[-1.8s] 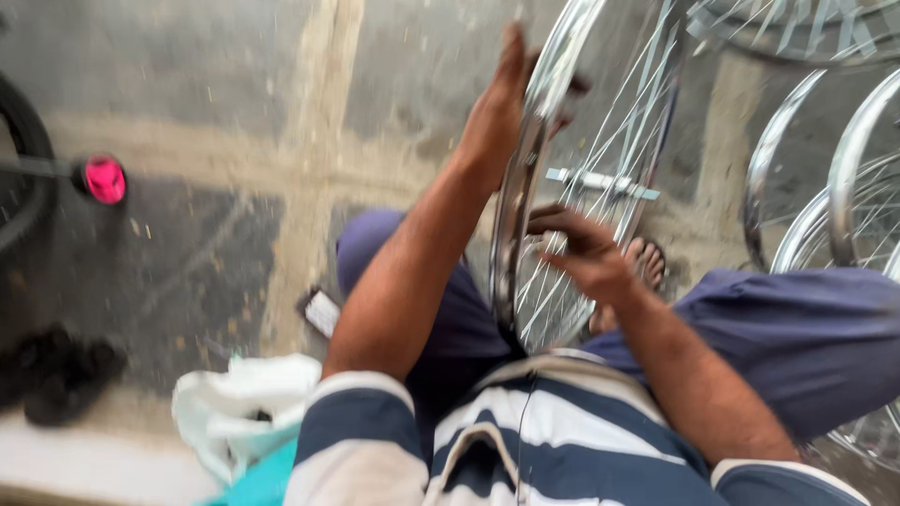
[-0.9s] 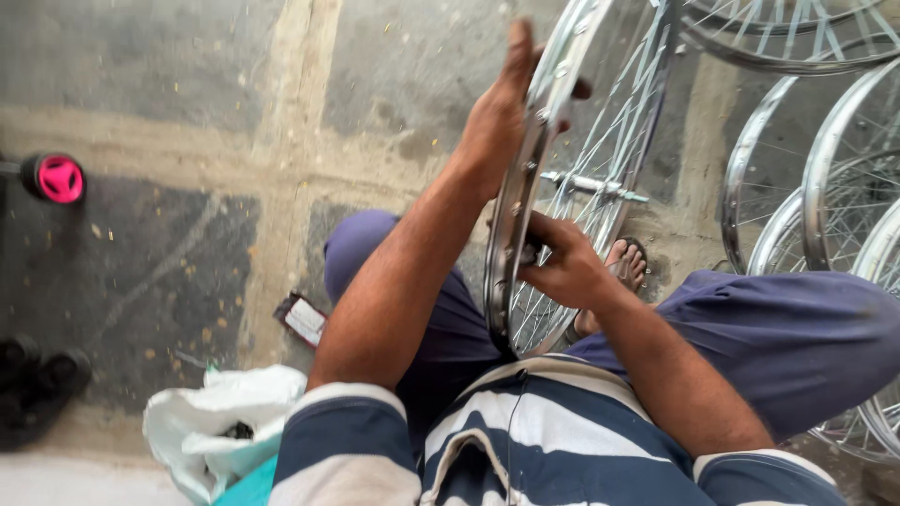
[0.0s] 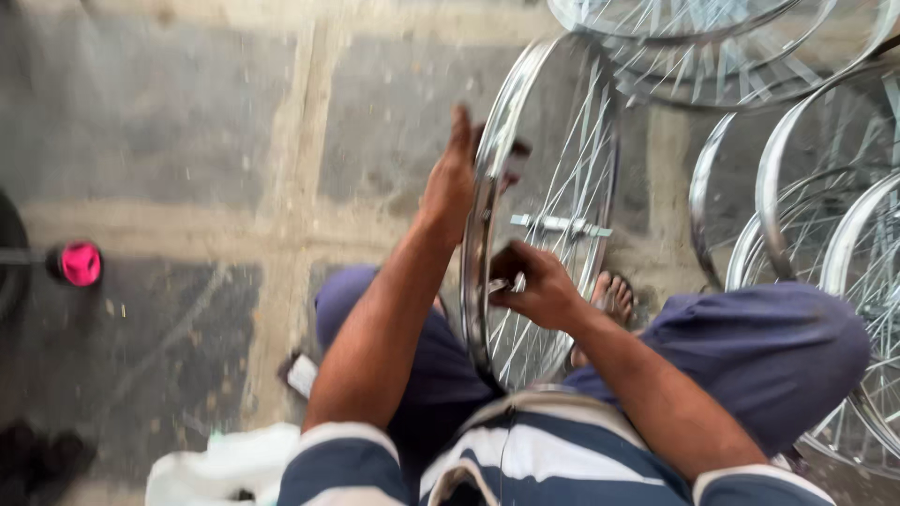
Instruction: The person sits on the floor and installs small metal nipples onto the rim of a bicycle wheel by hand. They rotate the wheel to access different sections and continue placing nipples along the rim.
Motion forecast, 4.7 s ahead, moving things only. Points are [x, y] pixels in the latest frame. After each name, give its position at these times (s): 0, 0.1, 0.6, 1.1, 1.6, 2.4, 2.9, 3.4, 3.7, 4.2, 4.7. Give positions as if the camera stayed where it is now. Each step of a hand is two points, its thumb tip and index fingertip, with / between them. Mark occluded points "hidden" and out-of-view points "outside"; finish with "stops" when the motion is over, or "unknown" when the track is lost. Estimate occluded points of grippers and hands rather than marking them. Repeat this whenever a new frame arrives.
chrome spoked bicycle wheel: [555, 225] [552, 214] [542, 236] [540, 223] [574, 217] [582, 220] [581, 217] [569, 235] [566, 232] [561, 230] [558, 232]
small round metal spoke wrench: [499, 285] [502, 280] [501, 302] [500, 257] [498, 266] [499, 267] [490, 269] [481, 285] [511, 252] [507, 271] [514, 275]
left hand: [457, 107]/[518, 119] [459, 97]/[522, 111] [492, 101]/[532, 111] [467, 114]/[497, 99] [440, 118]/[491, 100] [442, 126]/[493, 157] [430, 118]/[489, 105] [452, 114]/[480, 101] [480, 124]/[501, 121] [450, 117]/[512, 117] [473, 125]/[513, 116]
right hand: [490, 301]/[490, 277] [495, 296]/[493, 262] [497, 317]/[500, 299] [510, 267]/[503, 253] [490, 295]/[491, 266] [483, 278]/[488, 251] [488, 292]/[482, 263] [486, 296]/[479, 278] [509, 276]/[507, 260] [500, 291]/[496, 264] [506, 300]/[499, 265]

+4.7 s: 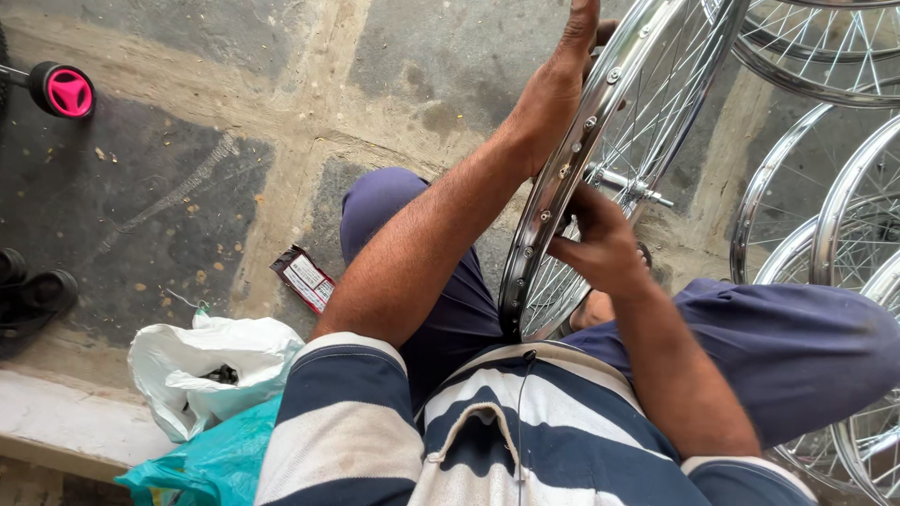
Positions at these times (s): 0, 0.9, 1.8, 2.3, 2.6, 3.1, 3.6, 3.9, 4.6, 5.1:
chrome spoked bicycle wheel: [622, 183] [625, 187] [619, 178] [620, 179] [616, 181] [624, 164] [720, 90] [704, 44] [722, 137] [720, 142]
small round metal spoke wrench: [560, 219] [572, 230] [575, 220] [573, 229] [572, 235] [544, 214] outside outside [813, 156] [655, 174]
left hand: [576, 25]/[604, 34] [581, 25]/[617, 31] [590, 34]/[613, 7] [597, 25]/[626, 15] [599, 29]/[629, 27] [618, 86]/[604, 34] [670, 126]/[748, 35] [656, 6]/outside [610, 203]/[634, 128] [588, 240]/[608, 160]
right hand: [543, 244]/[545, 205] [548, 238]/[554, 210] [558, 239]/[564, 198] [560, 242]/[571, 207] [547, 242]/[553, 198] [544, 233]/[549, 208] [882, 224]/outside outside [785, 180]/[830, 160] [634, 194]/[661, 173]

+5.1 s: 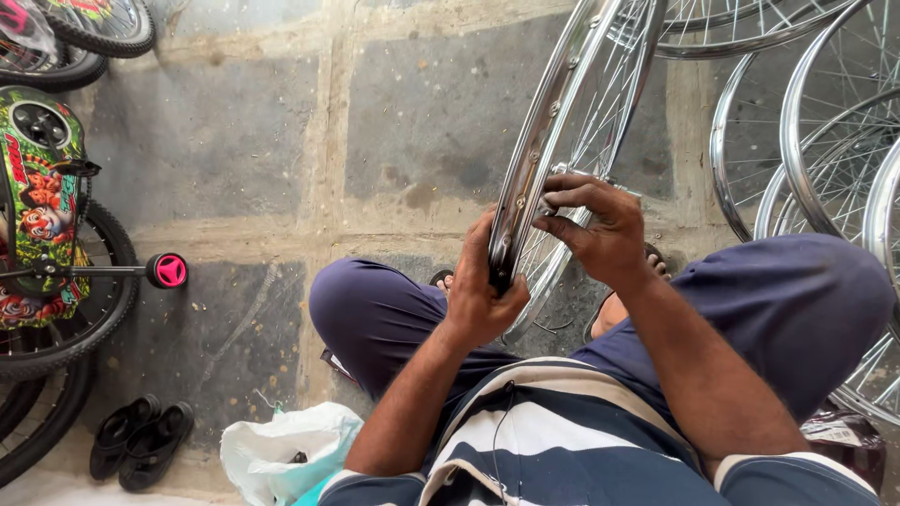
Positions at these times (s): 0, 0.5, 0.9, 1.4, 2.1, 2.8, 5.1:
chrome spoked bicycle wheel: [582, 166] [533, 206] [556, 211] [560, 199] [561, 195] [558, 203] hidden
small round metal spoke wrench: [546, 207] [476, 266] [467, 259] [474, 262] [473, 260] [471, 270] [463, 249]
left hand: [514, 276]/[491, 210] [495, 125]/[468, 41] [471, 132]/[483, 119] [445, 119]/[479, 145] [428, 123]/[473, 162] [425, 128]/[475, 139] unknown
right hand: [538, 228]/[548, 205] [481, 295]/[483, 275] [472, 274]/[470, 256] [471, 274]/[468, 243] [491, 266]/[485, 259] [469, 272]/[467, 246] [470, 265]/[469, 251]

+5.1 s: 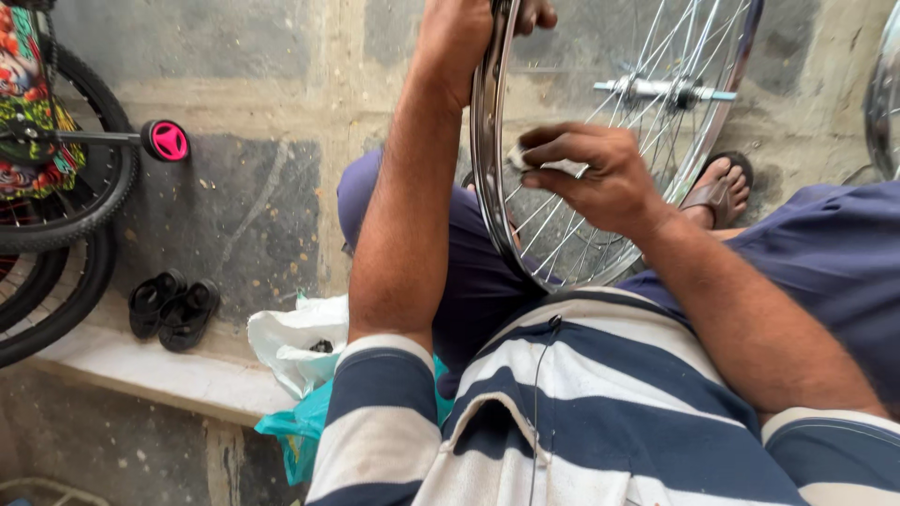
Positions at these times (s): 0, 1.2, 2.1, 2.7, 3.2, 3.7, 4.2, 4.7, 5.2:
chrome spoked bicycle wheel: hidden [623, 89] [648, 67] [655, 107] [643, 123] [655, 103] [650, 107] [647, 107] [642, 108]
small round metal spoke wrench: [517, 160] [501, 192] [521, 184] [522, 205] [522, 221] [525, 190] stops
right hand: [526, 181]/[525, 163] [503, 213]/[497, 178] [527, 185]/[517, 154] [517, 232]/[505, 192] [532, 218]/[528, 201] [526, 203]/[520, 188] [521, 218]/[525, 188] [521, 217]/[518, 199] [524, 216]/[514, 188]

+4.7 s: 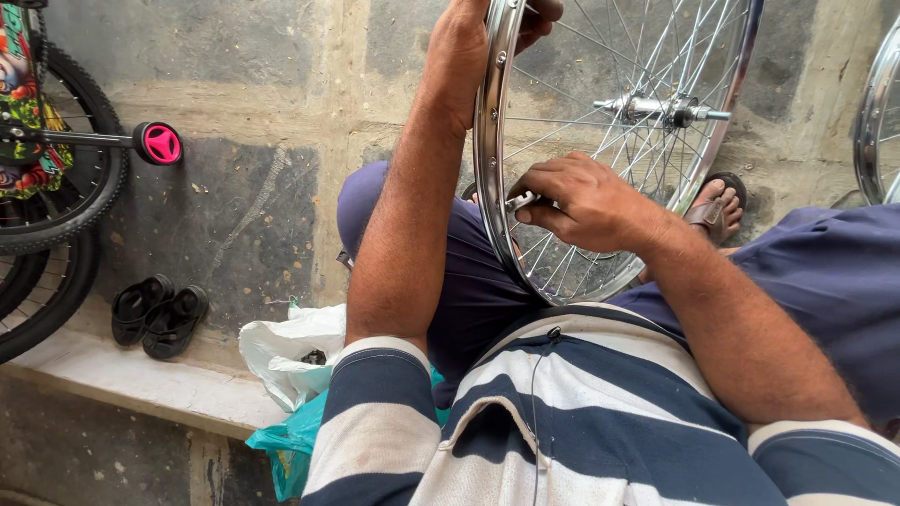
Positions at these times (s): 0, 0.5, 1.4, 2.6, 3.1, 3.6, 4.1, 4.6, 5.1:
small round metal spoke wrench: [520, 201] [520, 194] [515, 208] [516, 200] [519, 203] [515, 226] [517, 209] stops
right hand: [519, 217]/[516, 198] [522, 216]/[512, 188] [523, 207]/[515, 200] [511, 232]/[515, 202] [514, 212]/[516, 181] [525, 233]/[524, 218] [520, 213]/[515, 203] [515, 230]/[516, 200] [516, 230]/[513, 190]

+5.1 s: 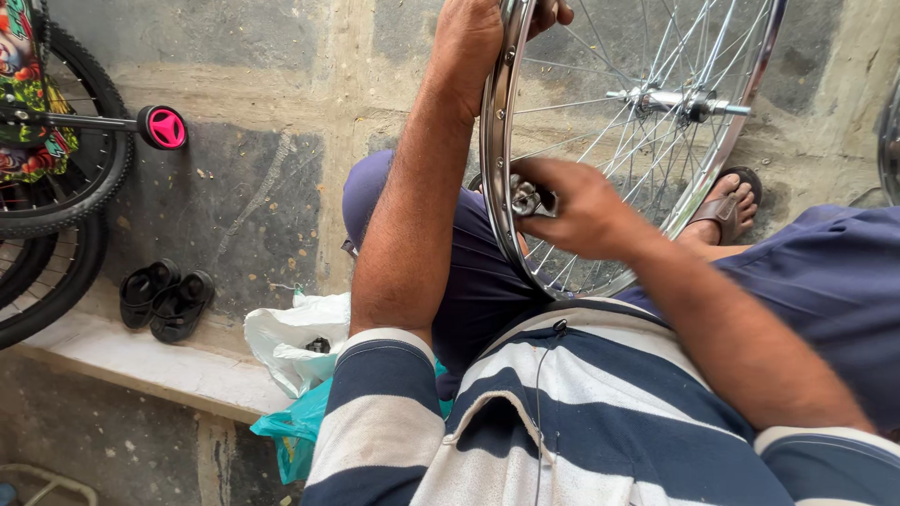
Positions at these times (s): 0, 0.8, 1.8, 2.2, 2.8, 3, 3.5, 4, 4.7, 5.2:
small round metal spoke wrench: [525, 198] [523, 194] [545, 168] [527, 190] [526, 186] [528, 188] [524, 190] [529, 191] [530, 190] [530, 183]
right hand: [521, 220]/[518, 179] [527, 227]/[521, 192] [544, 204]/[542, 184] [529, 206]/[526, 186] [526, 209]/[527, 185] [530, 206]/[527, 171] [521, 221]/[520, 193] [526, 205]/[531, 171] [525, 204]/[521, 165] [530, 195]/[529, 178]

